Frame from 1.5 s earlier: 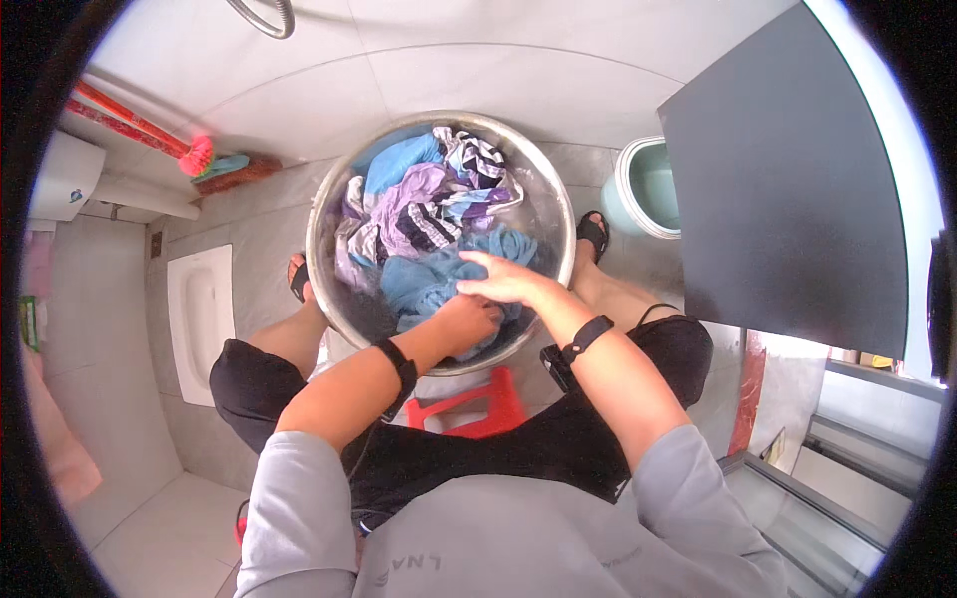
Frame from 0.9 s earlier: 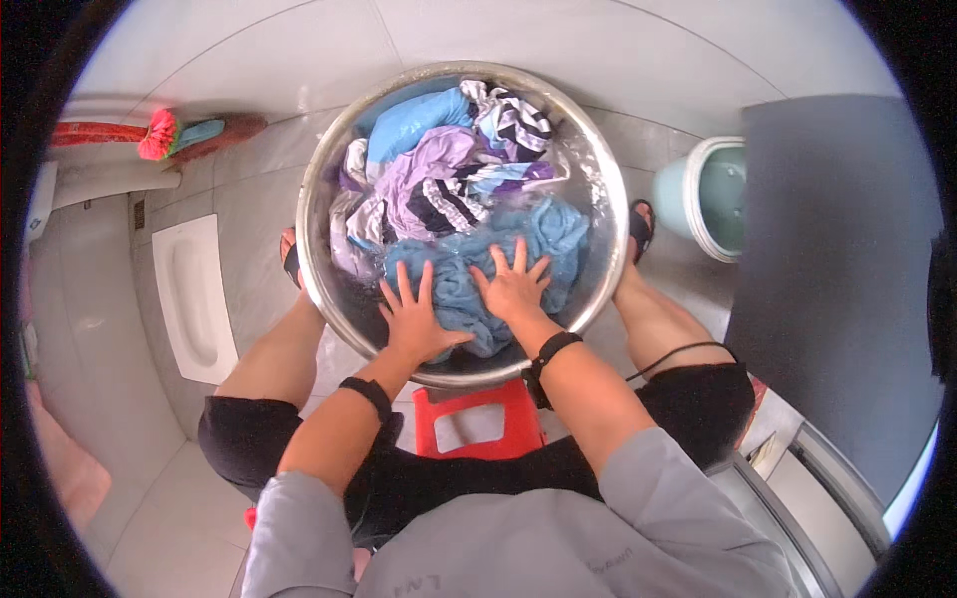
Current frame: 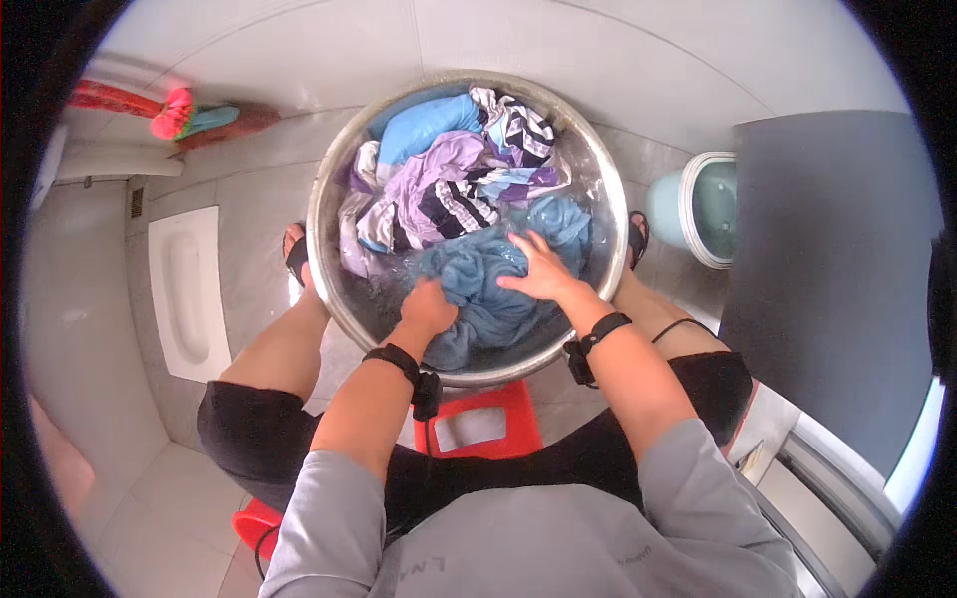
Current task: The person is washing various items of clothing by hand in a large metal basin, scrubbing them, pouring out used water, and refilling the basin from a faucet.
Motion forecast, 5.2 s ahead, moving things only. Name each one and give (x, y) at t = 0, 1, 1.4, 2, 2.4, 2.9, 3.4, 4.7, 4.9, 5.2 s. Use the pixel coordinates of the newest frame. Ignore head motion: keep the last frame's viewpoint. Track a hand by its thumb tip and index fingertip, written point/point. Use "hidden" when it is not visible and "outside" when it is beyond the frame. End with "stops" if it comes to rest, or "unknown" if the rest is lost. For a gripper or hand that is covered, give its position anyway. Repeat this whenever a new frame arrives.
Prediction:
teal-blue garment: (490, 284) (507, 282) (500, 271) (492, 278) (493, 279) (485, 397) (497, 309) (475, 281) (483, 276) (487, 289)
left hand: (450, 301)/(439, 283) (471, 326)/(450, 270) (487, 318)/(437, 261) (445, 292)/(431, 269) (436, 312)/(435, 292) (489, 357)/(484, 317) (493, 324)/(536, 309) (475, 288)/(500, 282) (500, 300)/(505, 313) (516, 313)/(548, 319)
right hand: (501, 282)/(512, 234) (537, 307)/(556, 280) (506, 282)/(553, 227) (523, 242)/(553, 224) (537, 279)/(552, 224) (470, 402)/(483, 297) (546, 327)/(548, 308) (535, 324)/(509, 273) (542, 310)/(546, 298) (540, 311)/(523, 307)

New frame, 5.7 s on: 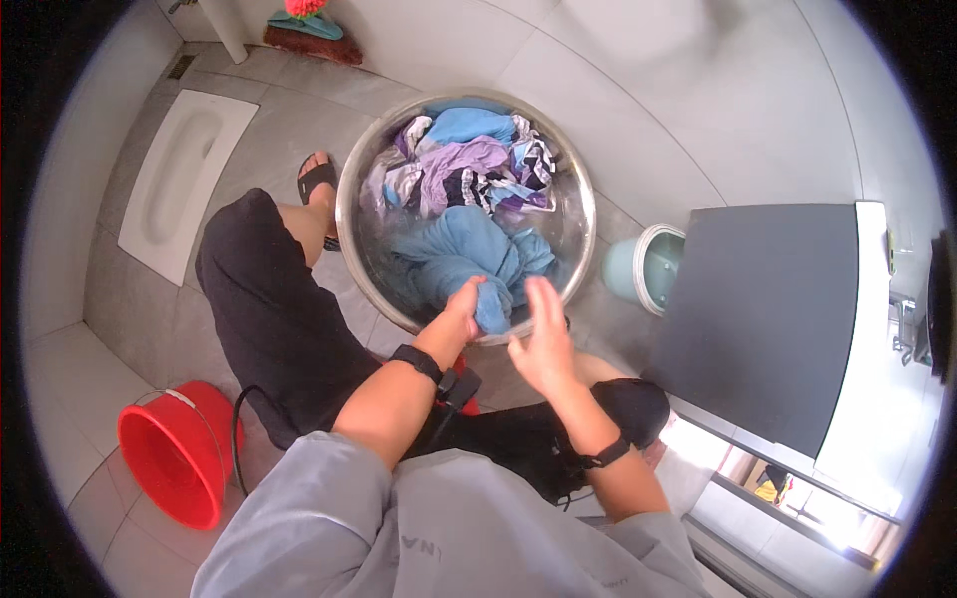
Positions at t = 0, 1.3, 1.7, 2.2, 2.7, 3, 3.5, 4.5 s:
teal-blue garment: (470, 257) (468, 267) (466, 258) (491, 285) (496, 291) (488, 270) (491, 276) (491, 281)
left hand: (490, 276)/(502, 291) (492, 291)/(501, 302) (488, 279)/(480, 302) (460, 288)/(484, 230) (451, 299)/(484, 254) (505, 324)/(516, 278) (511, 315)/(503, 281) (486, 276)/(448, 249)
right hand: (511, 331)/(532, 278) (503, 322)/(495, 334) (494, 310)/(493, 278) (482, 353)/(498, 351) (527, 321)/(513, 327) (564, 291)/(557, 285) (538, 320)/(532, 290) (519, 344)/(535, 345)

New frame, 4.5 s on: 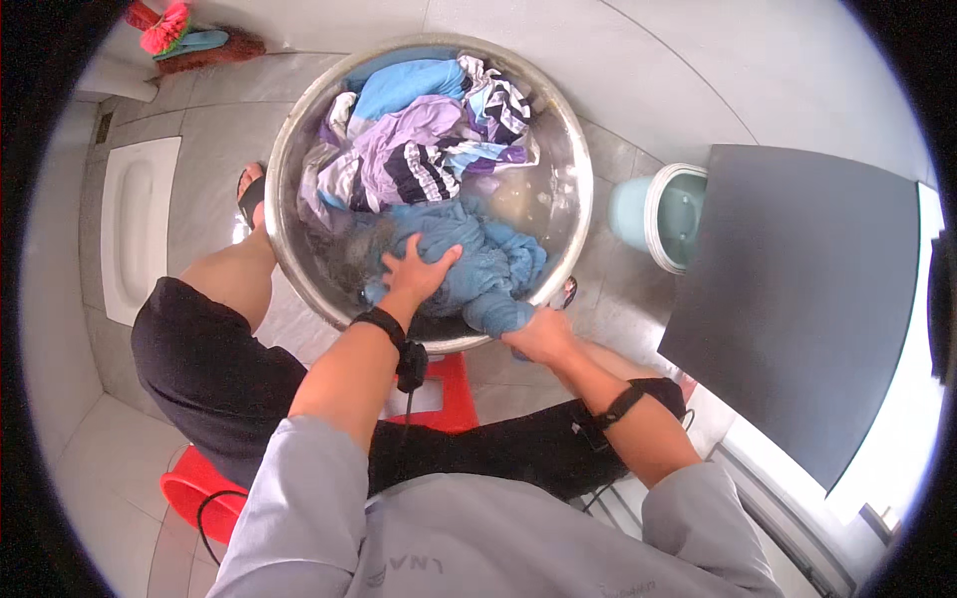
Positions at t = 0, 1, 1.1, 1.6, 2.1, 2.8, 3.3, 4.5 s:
teal-blue garment: (471, 262) (453, 250) (458, 252) (485, 270) (469, 174) hidden (176, 453) (174, 380)
purple, blue and striped patterned cloth: (414, 139) (414, 139) (414, 139) (414, 139) (414, 139) (414, 139) (414, 139) (384, 148)
left hand: (464, 256)/(418, 229) (469, 292)/(453, 264) (479, 308)/(456, 276) (492, 286)/(450, 237) (519, 264)/(399, 89) unknown
right hand: (511, 334)/(532, 328) (528, 219)/(519, 219) (526, 238)/(519, 238) (472, 291)/(454, 284) (329, 528)/(277, 407) unknown

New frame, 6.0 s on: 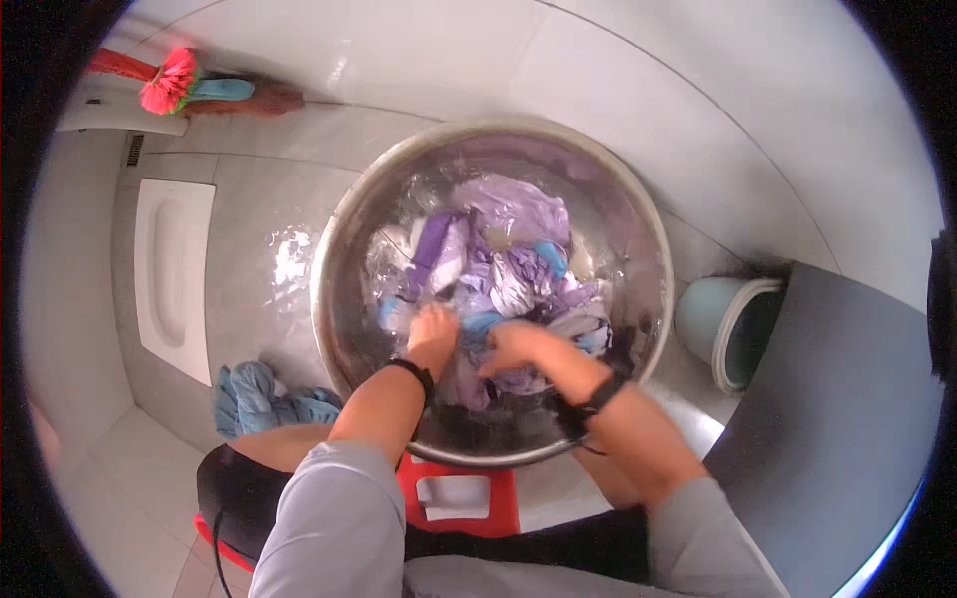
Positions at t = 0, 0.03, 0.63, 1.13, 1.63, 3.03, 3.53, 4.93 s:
purple, blue and striped patterned cloth: (489, 281) (475, 283) (492, 334) (499, 343) (486, 337) (467, 312) (463, 304) (465, 321)
left hand: (437, 327)/(433, 319) (433, 327)/(430, 317) (460, 390)/(466, 355) (499, 386)/(487, 310) (469, 321)/(445, 287) (473, 374)/(455, 281) (486, 348)/(464, 267) (453, 246)/(438, 235)
right hand: (485, 360)/(495, 345) (483, 355)/(493, 335) (476, 321)/(486, 301) (521, 352)/(530, 369) (502, 301)/(501, 306) (489, 325)/(516, 296) (452, 238)/(479, 195) (477, 254)/(512, 212)

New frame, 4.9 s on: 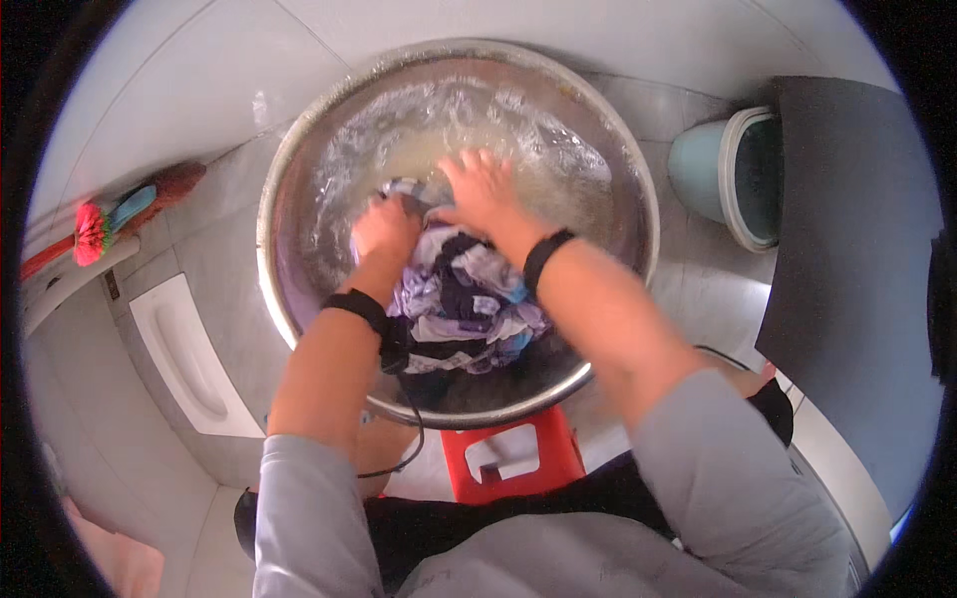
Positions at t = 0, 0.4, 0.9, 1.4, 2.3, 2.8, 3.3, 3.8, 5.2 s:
purple, blue and striped patterned cloth: (456, 284) (459, 336) (499, 387) (485, 313) (510, 295) (502, 419) (465, 286) (464, 272) (465, 485)
left hand: (415, 214)/(398, 210) (432, 274)/(358, 246) (473, 379)/(439, 310) (454, 329)/(403, 256) (416, 265)/(409, 241) (481, 384)/(482, 345) (458, 275)/(386, 238) (432, 249)/(377, 223) (363, 394)/(331, 385)
right hand: (437, 213)/(458, 155) (439, 291)/(454, 257) (507, 390)/(513, 349) (474, 329)/(481, 294) (560, 220)/(563, 209) (465, 311)/(503, 228) (490, 248)/(537, 223) (472, 219)/(484, 192) (424, 392)/(417, 360)

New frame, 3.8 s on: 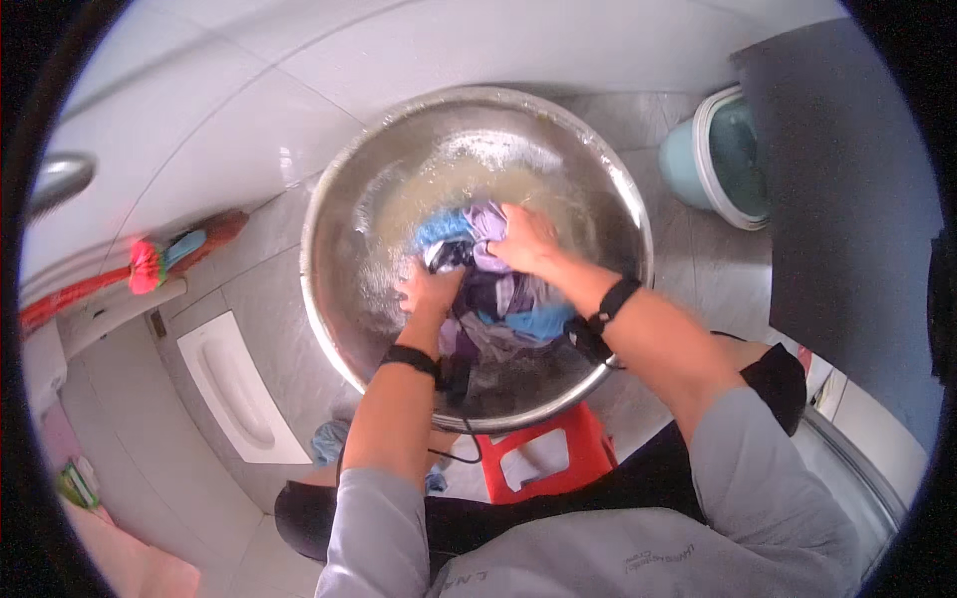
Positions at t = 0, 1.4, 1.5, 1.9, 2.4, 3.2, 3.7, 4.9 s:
purple, blue and striped patterned cloth: (486, 284) (499, 481) (475, 436) (460, 408) (446, 432) hidden hidden hidden
large metal basin: (477, 260) (477, 260) (477, 260) (575, 229) (551, 219) (559, 221) (558, 227) (548, 231)
left hand: (462, 274)/(412, 255) (407, 412)/(377, 406) (430, 399)/(393, 394) (454, 401)/(436, 396) (453, 411)/(428, 410) unknown
right hand: (493, 242)/(500, 218) (463, 403)/(456, 375) (449, 385)/(436, 355) (666, 215)/(672, 204) (645, 243)/(647, 241) (655, 242)/(664, 244) (656, 247)/(660, 250) (639, 254)/(646, 261)

